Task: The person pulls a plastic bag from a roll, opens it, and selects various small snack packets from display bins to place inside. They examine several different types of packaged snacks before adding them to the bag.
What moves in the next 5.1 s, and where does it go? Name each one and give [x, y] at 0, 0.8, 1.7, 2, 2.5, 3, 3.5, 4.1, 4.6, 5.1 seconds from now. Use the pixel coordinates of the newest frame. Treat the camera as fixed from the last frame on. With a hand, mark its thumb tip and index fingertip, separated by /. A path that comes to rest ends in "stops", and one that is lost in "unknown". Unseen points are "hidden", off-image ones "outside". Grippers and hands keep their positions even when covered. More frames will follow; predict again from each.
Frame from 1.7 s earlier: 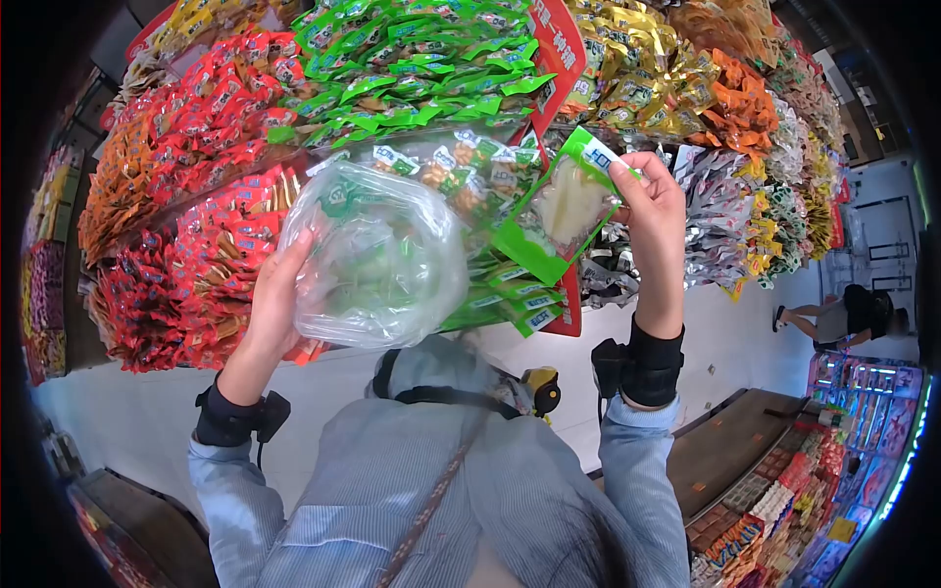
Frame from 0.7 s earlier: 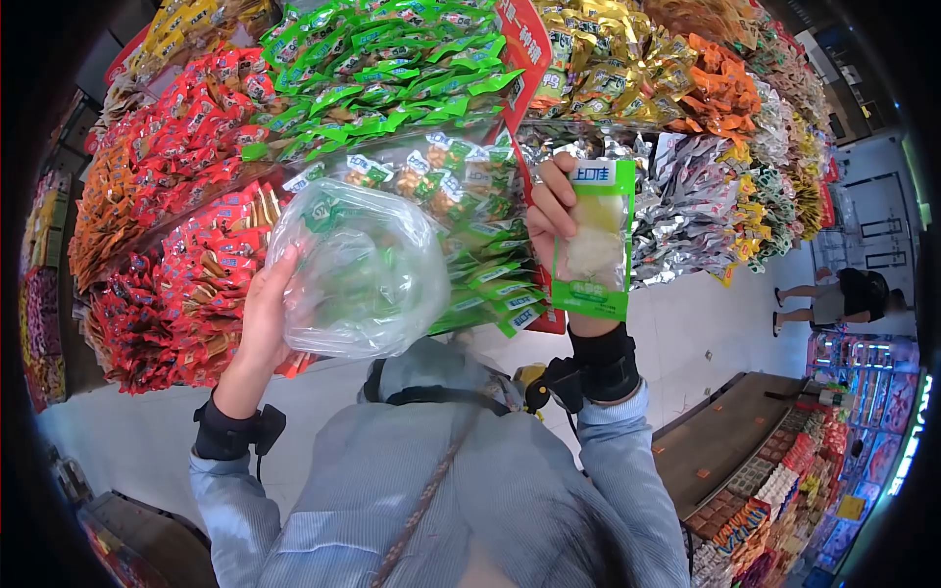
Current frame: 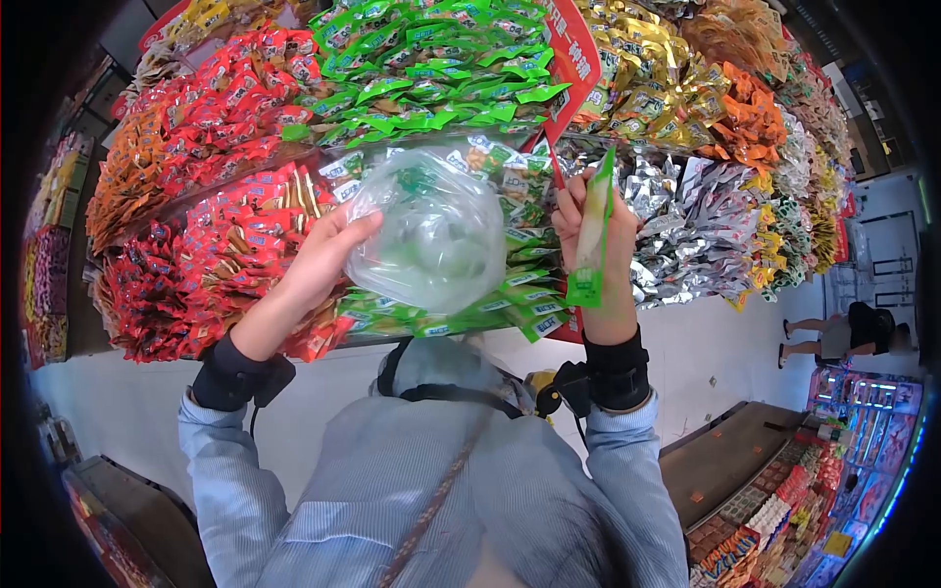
clear plastic bag: [426, 232] [390, 257] [388, 236] [389, 209] [433, 220] [469, 285] [674, 403] [719, 406] [764, 321] [805, 234]
light green packet with pale snack: [593, 232] [405, 248] [397, 236] [402, 214] [425, 247] [444, 299] [608, 385] [694, 400] [747, 323] [783, 237]
left hand: [373, 212]/[384, 213] [362, 182]/[372, 181] [329, 170]/[340, 168] [306, 153]/[324, 141] [373, 177]/[380, 182] [394, 221]/[401, 223] [572, 321]/[583, 291] [712, 362]/[712, 358] [753, 285]/[754, 276] [772, 192]/[760, 176]
right hand: [607, 176]/[585, 173] [399, 217]/[396, 203] [455, 250]/[475, 238] [479, 208]/[482, 210] [534, 184]/[534, 193] [550, 275]/[552, 271] [671, 388]/[670, 377] [729, 416]/[733, 411] [772, 339]/[774, 326] [808, 246]/[806, 233]

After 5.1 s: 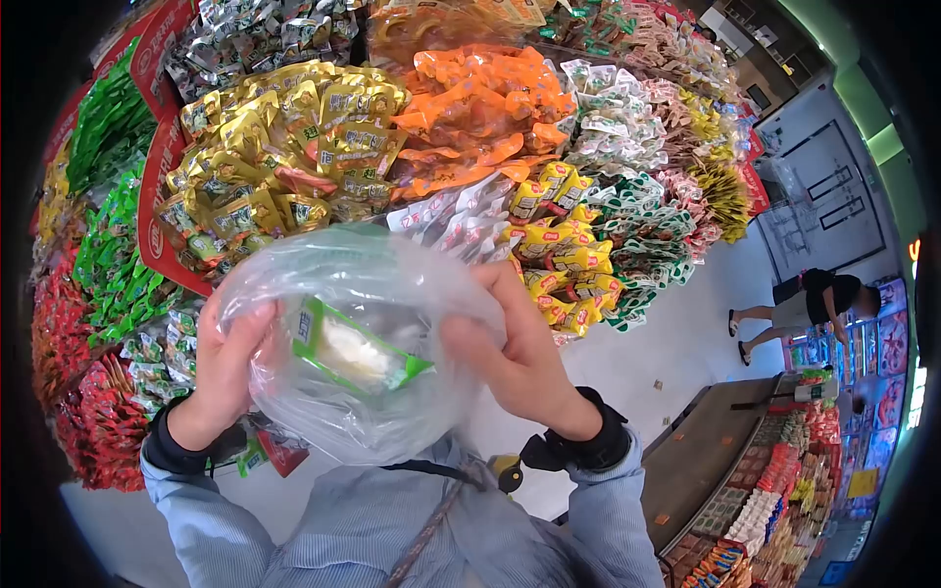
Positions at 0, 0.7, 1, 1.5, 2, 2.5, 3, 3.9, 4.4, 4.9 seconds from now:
clear plastic bag: [357, 344] [389, 293] [401, 299] [414, 280] [415, 285] [462, 265] stops
light green packet with pale snack: [357, 350] [389, 303] [398, 303] [401, 294] [399, 296] [401, 284] stops
orange and clear snack packet: hidden hidden hidden hidden [538, 98] [573, 67] [539, 158] [520, 170] [544, 221] [553, 159]
left hand: [267, 303]/[279, 271] [325, 298]/[323, 278] [340, 319]/[338, 301] [338, 302]/[335, 286] [330, 305]/[325, 285] [274, 288]/[259, 258] [503, 216]/[488, 190] [501, 203]/[511, 186] [531, 297]/[545, 286] [478, 201]/[469, 185]
right hand: [452, 332]/[453, 300] [431, 245]/[437, 231] [432, 260]/[439, 244] [547, 151]/[552, 139] [542, 97]/[548, 94] [611, 54]/[604, 56] [602, 112]/[594, 120] [589, 161]/[551, 167] [601, 196]/[582, 193] [611, 174]/[576, 149]

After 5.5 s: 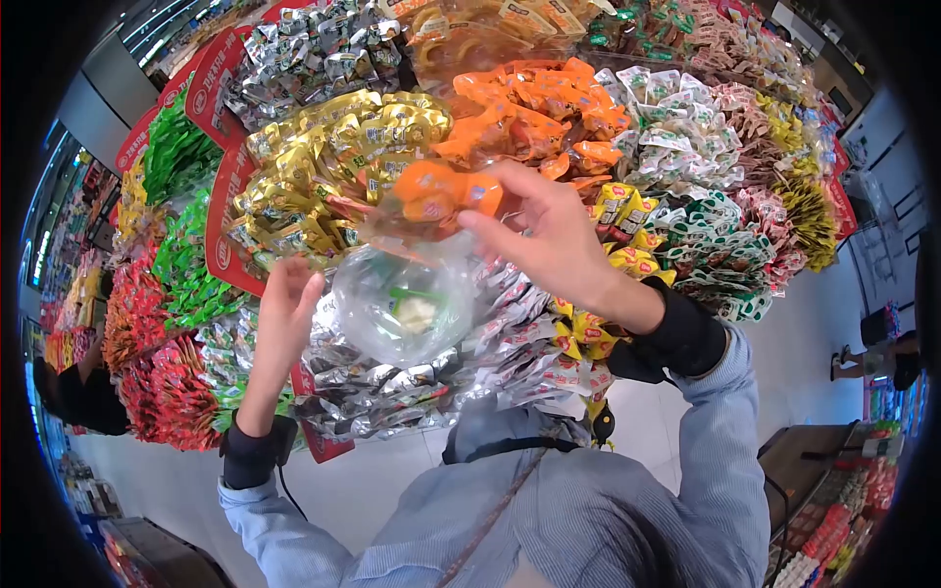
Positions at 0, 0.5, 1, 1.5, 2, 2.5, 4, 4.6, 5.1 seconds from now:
clear plastic bag: [403, 303] [396, 323] [391, 323] [393, 323] [377, 336] [403, 393] [653, 211] [646, 215] [646, 215]
light green packet with pale snack: [413, 310] hidden hidden hidden [436, 352] [474, 456] [675, 267] stops
orange and clear snack packet: [426, 206] [363, 292] [369, 306] [386, 308] [373, 322] [404, 392] [663, 237] [654, 232] [654, 232]
dark green and white packet with brown snack: hidden hidden hidden hidden hidden hidden hidden [774, 265] [760, 251]
left hand: [319, 278]/[307, 266] [339, 286]/[341, 288] [325, 301]/[323, 295] [316, 316]/[317, 314] [333, 327]/[334, 325] [305, 338]/[334, 294] [604, 172]/[588, 170] [714, 294]/[714, 286] [724, 301]/[725, 294]
right hand: [468, 218]/[465, 192] [398, 303]/[395, 286] [410, 308]/[390, 273] [461, 300]/[481, 264] [415, 301]/[415, 301] [461, 397]/[433, 370] [738, 275]/[726, 258] [789, 263]/[791, 257] [777, 255]/[778, 254]

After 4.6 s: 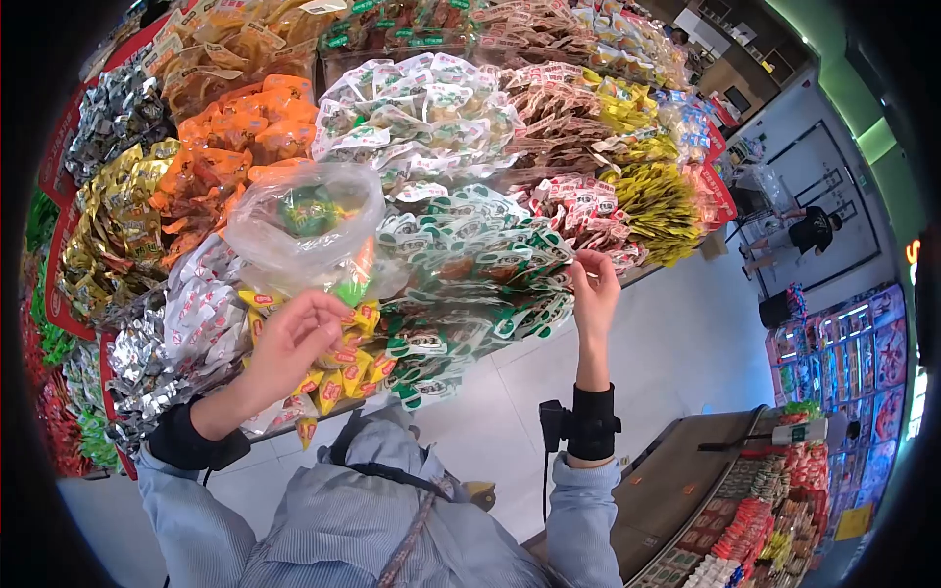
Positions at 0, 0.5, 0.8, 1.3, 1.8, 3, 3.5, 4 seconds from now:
dark green and white packet with brown snack: [547, 268] [548, 250] [583, 216] [564, 226] [533, 237] [495, 222] [514, 231] [523, 239]
left hand: [335, 328]/[344, 316] [367, 335]/[375, 324] [420, 319]/[428, 311] [530, 245]/[520, 226] [505, 255]/[496, 248] [470, 251]/[481, 236] [507, 294]/[520, 276] [488, 280]/[482, 264]
right hand: [573, 263]/[578, 254] [574, 253]/[577, 252] [620, 219]/[620, 222] [603, 199]/[603, 200] [571, 204]/[572, 205] [561, 206]/[549, 201] [562, 214]/[561, 215] [567, 216]/[568, 215]

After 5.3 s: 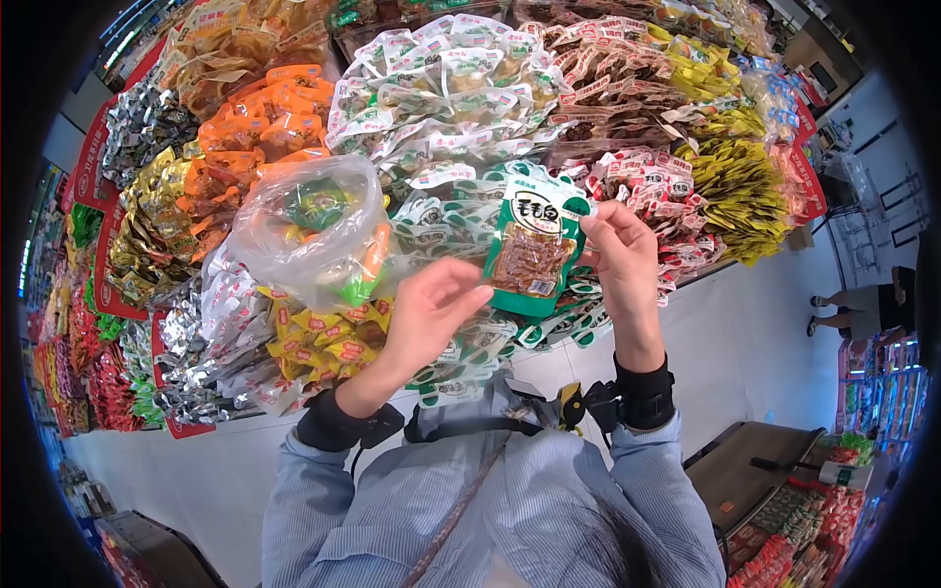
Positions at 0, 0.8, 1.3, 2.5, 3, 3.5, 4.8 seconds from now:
clear plastic bag: [312, 231] [312, 231] [312, 231] [305, 252] [311, 262] [299, 261] [258, 529]
dark green and white packet with brown snack: [535, 243] [535, 244] [521, 347] [281, 231] [292, 252] [303, 273] [263, 553]
left hand: [486, 292]/[482, 280] [480, 302]/[476, 285] [448, 361]/[455, 344] [261, 213]/[261, 219] [249, 209]/[254, 214] [240, 216]/[247, 220] [203, 514]/[215, 530]
right hand: [585, 218]/[587, 218] [593, 217]/[588, 208] [559, 318]/[548, 308] [297, 215]/[297, 205] [290, 265]/[293, 257] [315, 203]/[330, 154] [254, 516]/[276, 537]

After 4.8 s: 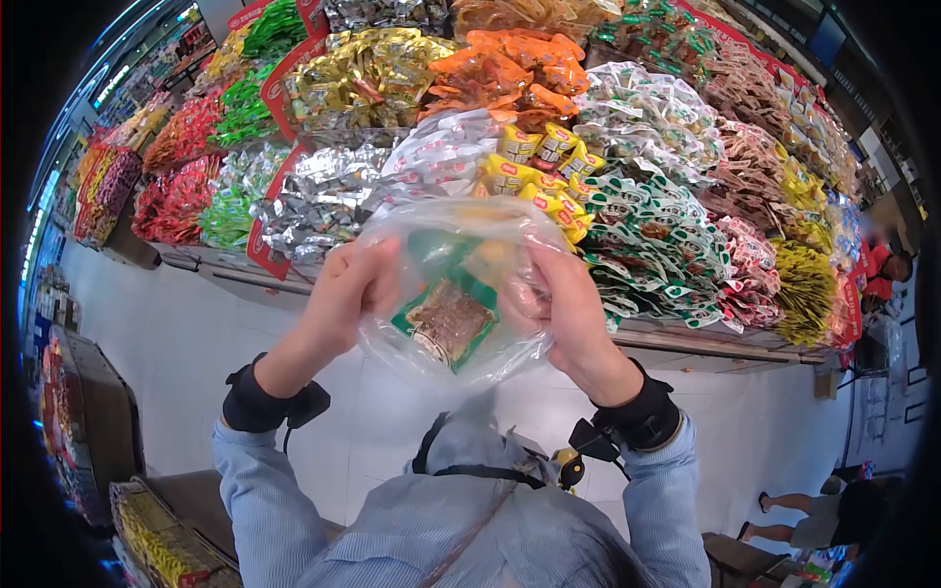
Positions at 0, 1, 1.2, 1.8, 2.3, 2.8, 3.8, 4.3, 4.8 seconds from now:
clear plastic bag: [456, 291] [178, 385] [162, 381] [125, 327] [106, 307] [96, 296] [99, 229] [112, 200] [118, 182]
dark green and white packet with brown snack: [448, 316] [162, 385] [149, 380] [115, 327] [100, 302] [90, 293] [98, 227] [108, 196] [111, 179]
left hand: [390, 241]/[367, 277] [152, 377]/[158, 388] [143, 379]/[148, 380] [109, 331]/[113, 332] [88, 305]/[93, 311] [82, 290]/[86, 293] [91, 221]/[92, 225] [105, 188]/[104, 193] [112, 169]/[110, 175]
right hand: [532, 240]/[531, 277] [150, 348]/[161, 360] [132, 348]/[144, 357] [111, 288]/[119, 300] [102, 278]/[108, 286] [94, 273]/[98, 280] [104, 211]/[105, 215] [127, 188]/[128, 187] [141, 193]/[142, 189]

